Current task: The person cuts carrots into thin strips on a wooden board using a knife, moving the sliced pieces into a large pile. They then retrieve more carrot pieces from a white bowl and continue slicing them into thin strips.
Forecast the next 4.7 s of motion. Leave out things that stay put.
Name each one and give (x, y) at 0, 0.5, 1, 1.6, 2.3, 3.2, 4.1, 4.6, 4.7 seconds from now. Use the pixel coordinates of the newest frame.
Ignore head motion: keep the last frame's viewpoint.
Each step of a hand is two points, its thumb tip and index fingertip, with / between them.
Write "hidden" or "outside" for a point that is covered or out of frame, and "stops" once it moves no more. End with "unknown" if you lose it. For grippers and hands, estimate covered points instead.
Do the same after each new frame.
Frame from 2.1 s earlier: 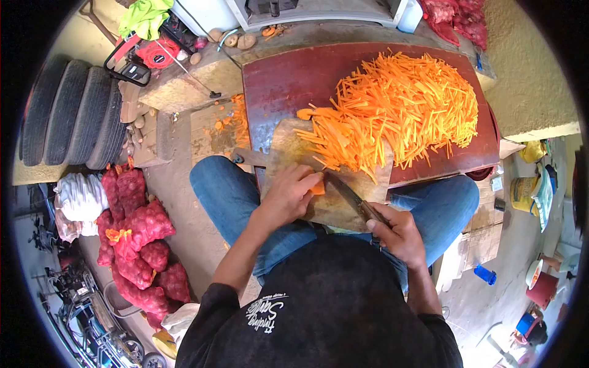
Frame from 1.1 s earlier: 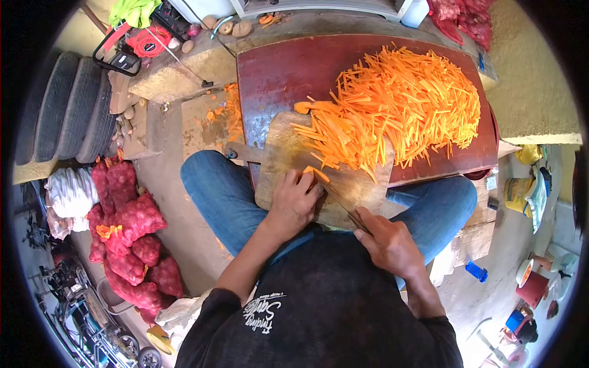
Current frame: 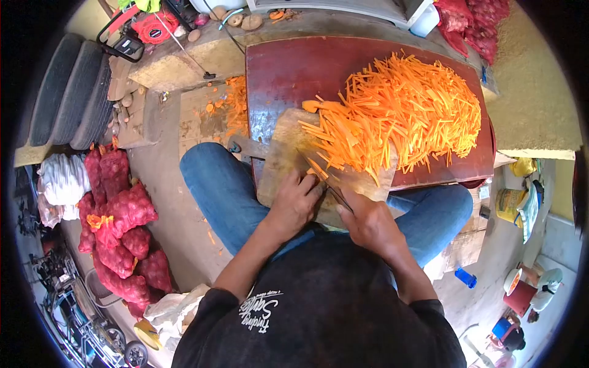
kitchen knife with patterned blade: (331, 188) (334, 198) (332, 204) (317, 183) (322, 196) (332, 204) (358, 223) (354, 189) (349, 188)
left hand: (316, 198)/(324, 183) (313, 202)/(321, 188) (312, 203)/(318, 190) (310, 201)/(315, 191) (310, 201)/(312, 194) (308, 194)/(307, 195) (303, 169)/(299, 168) (322, 106)/(321, 98) (324, 106)/(324, 99)
right hand: (342, 214)/(342, 189) (342, 223)/(344, 196) (339, 225)/(340, 199) (330, 210)/(329, 189) (332, 222)/(331, 198) (342, 228)/(342, 205) (362, 238)/(359, 219) (365, 209)/(363, 190) (364, 214)/(362, 194)

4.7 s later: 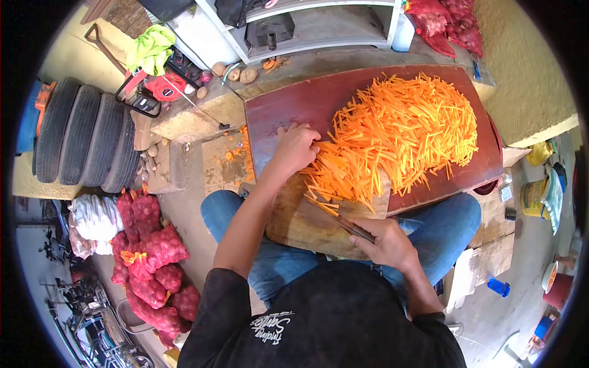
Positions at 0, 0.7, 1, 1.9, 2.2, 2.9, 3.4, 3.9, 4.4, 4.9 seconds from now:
kitchen knife with patterned blade: (338, 219) (346, 223) (343, 223) (344, 225) (340, 222) (334, 224) (334, 227) (325, 224) (322, 220) (319, 220)
carrot chunk: hidden (321, 143) (319, 136) (311, 188) (309, 205) (315, 211) (319, 216) (318, 219) stops
left hand: (314, 147)/(314, 141) (317, 143)/(316, 138) (310, 137)/(312, 134) (293, 193)/(293, 182) (324, 229)/(316, 217) (320, 225)/(312, 213) (314, 225)/(313, 216) stops
right hand: (354, 241)/(351, 223) (356, 244)/(357, 230) (354, 245)/(355, 233) (354, 248)/(356, 233) (352, 243)/(354, 230) (344, 247)/(342, 226) (346, 252)/(345, 229) (335, 246)/(335, 225) (334, 244)/(330, 221) (330, 243)/(327, 221)

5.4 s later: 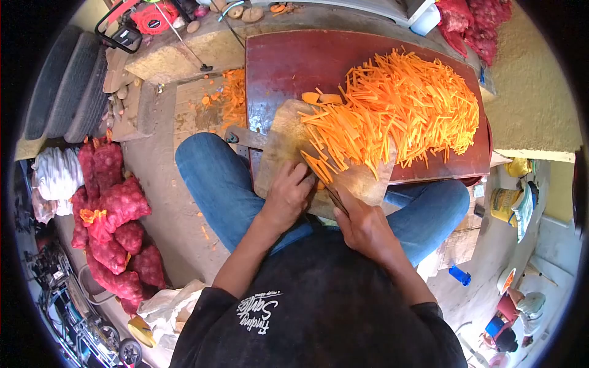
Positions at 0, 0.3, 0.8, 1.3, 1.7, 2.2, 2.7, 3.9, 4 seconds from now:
kitchen knife with patterned blade: (328, 190) (338, 193) (333, 181) (341, 186) (340, 200) (335, 191) (337, 193) (350, 193) (338, 194)
carrot chunk: (319, 182) (319, 178) (316, 172) (317, 167) (311, 166) (306, 163) (306, 163) (307, 171) (307, 170)
left hand: (313, 187)/(316, 178) (311, 187)/(314, 178) (310, 186)/(312, 174) (315, 180)/(311, 164) (317, 185)/(321, 174) (314, 185)/(317, 174) (314, 184)/(318, 174) (309, 183)/(303, 165) (309, 184)/(304, 166)
right hand: (338, 213)/(337, 190) (345, 219)/(346, 191) (340, 206)/(339, 177) (346, 211)/(347, 184) (349, 222)/(349, 197) (344, 216)/(344, 192) (345, 217)/(347, 192) (350, 213)/(354, 187) (345, 215)/(346, 190)

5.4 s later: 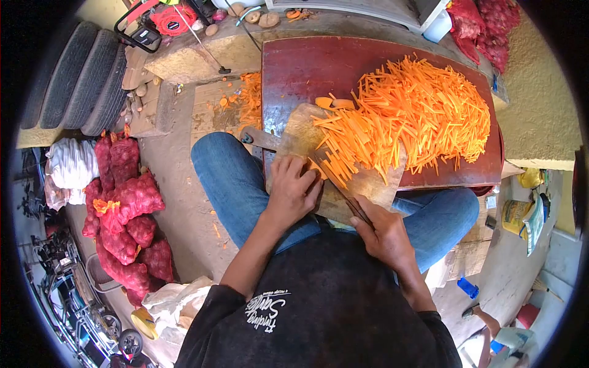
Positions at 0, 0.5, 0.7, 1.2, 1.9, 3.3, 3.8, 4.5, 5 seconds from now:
kitchen knife with patterned blade: (343, 193) (341, 173) (343, 171) (345, 170) (345, 171) (343, 169) (345, 168) stops
white bowl of carrot pieces: hidden hidden hidden hidden hidden hidden (241, 277) (234, 261) (198, 184)
left hand: (320, 183)/(316, 175) (313, 178)/(308, 169) (292, 171)/(285, 164) (205, 162)/(199, 160) (264, 224)/(266, 226) (284, 236)/(282, 236) (280, 246)/(277, 243) (221, 239)/(219, 234) (202, 153)/(201, 153)
right hand: (352, 222)/(357, 196) (355, 201)/(357, 181) (363, 191)/(361, 175) (366, 180)/(361, 166) (365, 180)/(361, 167) (365, 179)/(361, 168) (366, 179)/(364, 167) stops

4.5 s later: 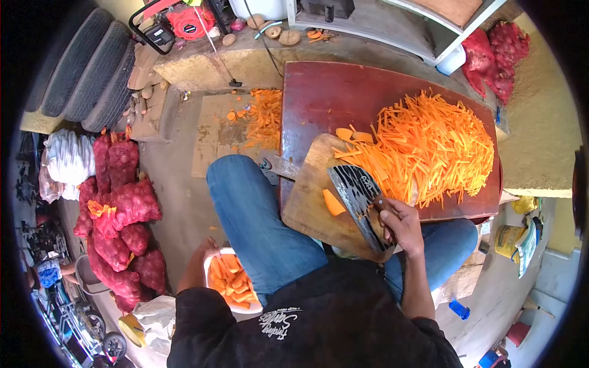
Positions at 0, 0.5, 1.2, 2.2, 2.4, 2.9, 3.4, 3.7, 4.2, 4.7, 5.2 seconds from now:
kitchen knife with patterned blade: (361, 201) (363, 199) (359, 199) (363, 233) (350, 211) (355, 226) (345, 220) (347, 221) (345, 223) (344, 219) (364, 215)
white bowl of carrot pieces: (234, 281) (204, 203) (215, 157) stops
left hand: (220, 256)/(218, 251) (207, 168)/(205, 167) (218, 148)/(212, 139) (332, 218)/(336, 208) (332, 218)/(334, 210) (331, 216)/(335, 208) (324, 221)/(333, 209) (323, 224)/(330, 210) (323, 223)/(329, 211) (326, 218)/(328, 212) (327, 212)/(327, 207)
right hand: (381, 212)/(378, 200) (383, 212)/(381, 200) (380, 213)/(378, 201) (370, 262)/(375, 233) (362, 242)/(364, 216) (362, 252)/(363, 224) (356, 251)/(356, 223) (359, 251)/(359, 224) (354, 251)/(356, 225) (356, 247)/(360, 221) (374, 242)/(379, 218)

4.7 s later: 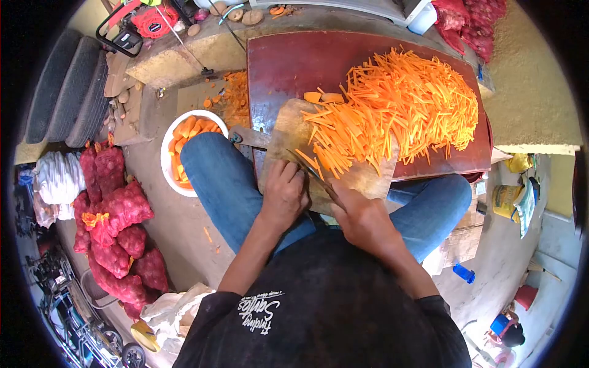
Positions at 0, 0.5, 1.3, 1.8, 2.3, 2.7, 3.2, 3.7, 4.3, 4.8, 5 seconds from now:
kitchen knife with patterned blade: (319, 179) (340, 173) (367, 188) (358, 192) (346, 184) (350, 199) (346, 171) (351, 190) (347, 194) (337, 182) (343, 194)
rounded carrot slab: (313, 97) (313, 97) (313, 97) (313, 97) (314, 95) (315, 96) (313, 167) (321, 163) stops
left hand: (303, 183)/(303, 175) (302, 175)/(300, 170) (347, 148)/(350, 119) (354, 147)/(351, 117) (315, 95)/(313, 87) (313, 91)/(314, 88) (316, 179)/(312, 177) (317, 180)/(321, 168) (316, 181)/(322, 170) (314, 181)/(320, 172) (311, 181)/(317, 170)
right hand: (336, 209)/(336, 180) (356, 200)/(356, 174) (380, 219)/(371, 197) (373, 222)/(363, 199) (362, 221)/(361, 197) (360, 219)/(361, 194) (365, 201)/(367, 176) (359, 216)/(363, 189) (357, 221)/(357, 194) (349, 210)/(351, 187) (353, 221)/(355, 196)

